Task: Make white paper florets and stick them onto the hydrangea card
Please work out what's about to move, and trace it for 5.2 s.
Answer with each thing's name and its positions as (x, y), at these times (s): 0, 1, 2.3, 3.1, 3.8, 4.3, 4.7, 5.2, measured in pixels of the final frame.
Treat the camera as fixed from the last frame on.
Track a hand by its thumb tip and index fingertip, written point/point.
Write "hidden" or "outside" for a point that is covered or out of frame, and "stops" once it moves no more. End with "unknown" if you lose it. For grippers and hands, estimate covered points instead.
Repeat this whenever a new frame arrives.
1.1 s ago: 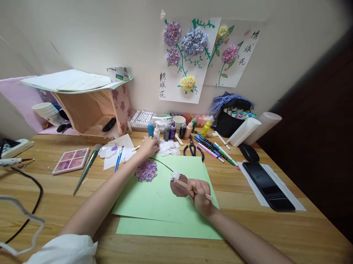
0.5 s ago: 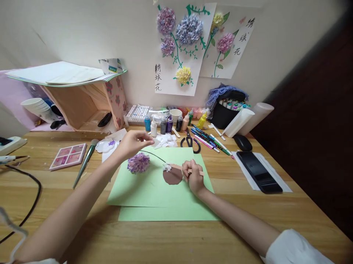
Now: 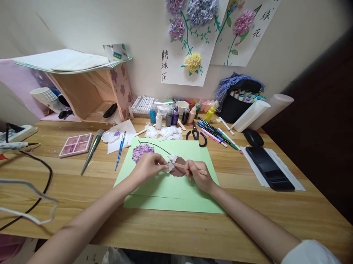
wooden craft stick: (191, 169) (194, 167) (190, 169) (190, 168) (191, 169) (190, 168) (192, 164) (195, 161)
small white paper square: (170, 166) (172, 162) (171, 160) stops
left hand: (168, 166)/(167, 168) (169, 162)/(168, 164) (168, 159)/(166, 163) (167, 159)/(165, 165) (169, 162)/(167, 164) (168, 162)/(167, 165) (168, 159)/(167, 163) (152, 140)/(152, 139)
right hand: (188, 160)/(189, 176) (192, 161)/(190, 176) (187, 163)/(189, 179) (188, 160)/(189, 175) (189, 161)/(189, 177) (188, 161)/(189, 177) (192, 154)/(190, 170) (198, 150)/(195, 167)

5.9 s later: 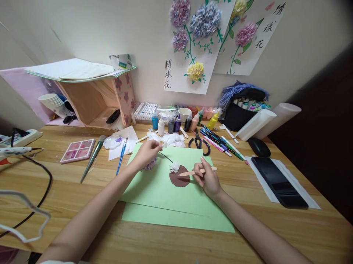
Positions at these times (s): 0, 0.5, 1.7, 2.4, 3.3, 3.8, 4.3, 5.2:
wooden craft stick: (198, 172) (198, 170) (194, 172) (189, 183) (189, 186) (191, 184) (190, 185) (181, 158)
small white paper square: (162, 147) (176, 169) (174, 176) (167, 172) (173, 170) (173, 171) (174, 169) (172, 167)
left hand: (162, 146)/(162, 149) (175, 168)/(173, 177) (171, 173)/(173, 175) (164, 168)/(165, 171) (170, 167)/(172, 168) (171, 167)/(172, 171) (172, 167)/(172, 169) (169, 165)/(171, 167)
right hand: (203, 157)/(200, 176) (189, 168)/(189, 164) (191, 173)/(190, 178) (189, 180)/(187, 191) (186, 185)/(185, 194) (190, 182)/(188, 193) (188, 182)/(186, 193) (177, 145)/(182, 165)

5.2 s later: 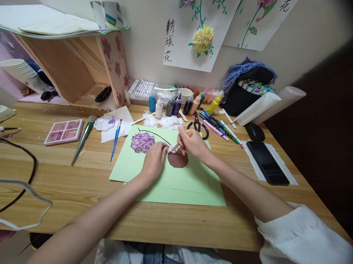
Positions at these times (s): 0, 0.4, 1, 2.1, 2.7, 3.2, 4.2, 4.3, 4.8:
wooden craft stick: (181, 141) (181, 146) (197, 136) (180, 125) (169, 144) (171, 158) (162, 157) (158, 153) (184, 148)
green hydrangea card: (163, 156) (163, 156) (163, 156) hidden (137, 161) stops
small white paper square: hidden hidden hidden hidden (155, 155) (142, 166) (144, 155) stops
left hand: (167, 148)/(169, 150) (166, 148)/(169, 150) (152, 153)/(155, 150) unknown
right hand: (177, 127)/(182, 147) (181, 135)/(184, 156) (210, 124)/(205, 141) (178, 133)/(176, 134) (159, 150)/(165, 148) (176, 150)/(166, 166) (160, 146)/(162, 165) (156, 138)/(159, 159) (178, 138)/(173, 148)

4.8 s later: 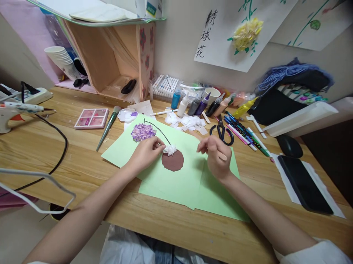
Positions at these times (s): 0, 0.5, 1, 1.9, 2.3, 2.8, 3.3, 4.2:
wooden craft stick: (214, 151) (195, 126) (210, 143) (198, 154) (197, 156) (207, 149) (215, 143) (224, 141)
small white paper square: hidden hidden (191, 138) (183, 156) (183, 155) (185, 153) (186, 148) (188, 140)
small white paper square: hidden hidden hidden hidden hidden (191, 152) (198, 141) (207, 138)
left hand: (165, 145)/(164, 148) (161, 136)/(160, 146) (178, 148)/(177, 154) (183, 155)/(182, 158) (183, 155)/(181, 159) (180, 156)/(178, 159) (179, 154)/(178, 156) (192, 136)/(190, 139)
right hand: (208, 138)/(199, 149) (195, 131)/(193, 133) (198, 143)/(200, 141) (188, 157)/(191, 158) (185, 160)/(189, 159) (194, 151)/(200, 151) (203, 142)/(210, 142) (212, 138)/(219, 139)

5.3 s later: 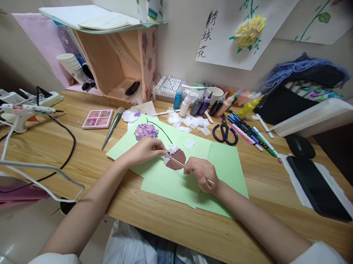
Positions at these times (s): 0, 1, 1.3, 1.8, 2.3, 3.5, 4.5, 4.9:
wooden craft stick: (190, 169) (186, 170) (184, 157) (184, 151) (187, 154) (186, 159) (206, 143) (196, 143)
small white paper square: (167, 157) (168, 153) (168, 150) stops
left hand: (167, 151)/(165, 154) (167, 149)/(167, 151) (167, 146)/(167, 149) (167, 150)/(168, 150) (167, 151)/(167, 151) (169, 149)/(168, 152) (168, 142)/(167, 150) (159, 132)/(162, 139)
right hand: (196, 170)/(186, 177) (183, 169)/(179, 174) (186, 148)/(183, 164) (186, 141)/(185, 160) (188, 142)/(185, 161) (184, 152)/(185, 166) (205, 130)/(197, 146) (189, 148)/(190, 148)

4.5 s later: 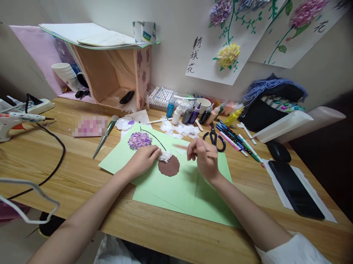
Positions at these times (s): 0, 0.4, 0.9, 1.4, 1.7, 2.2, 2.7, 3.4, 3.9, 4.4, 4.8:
wooden craft stick: (196, 150) (187, 150) (194, 148) (193, 137) (195, 154) (188, 159) (183, 160) (187, 162) (187, 160) stops
small white paper square: (182, 151) (183, 152) (173, 153) (176, 158) (178, 154) (175, 155) (169, 153) stops
left hand: (161, 150)/(160, 158) (153, 141)/(155, 148) (168, 153)/(171, 151) (174, 155)/(174, 158) (174, 154)/(172, 155) (173, 153)/(173, 157) (172, 154)/(171, 157) (172, 156)/(170, 156) (170, 162)/(165, 165) stops
right hand: (194, 139)/(187, 154) (181, 156)/(182, 155) (179, 151)/(185, 150) (201, 140)/(191, 143) (182, 156)/(187, 158) (180, 162)/(178, 163) (177, 165)/(173, 165) (178, 165)/(177, 166) (174, 164)/(178, 163) (174, 164)/(181, 164) (175, 163)/(181, 164)

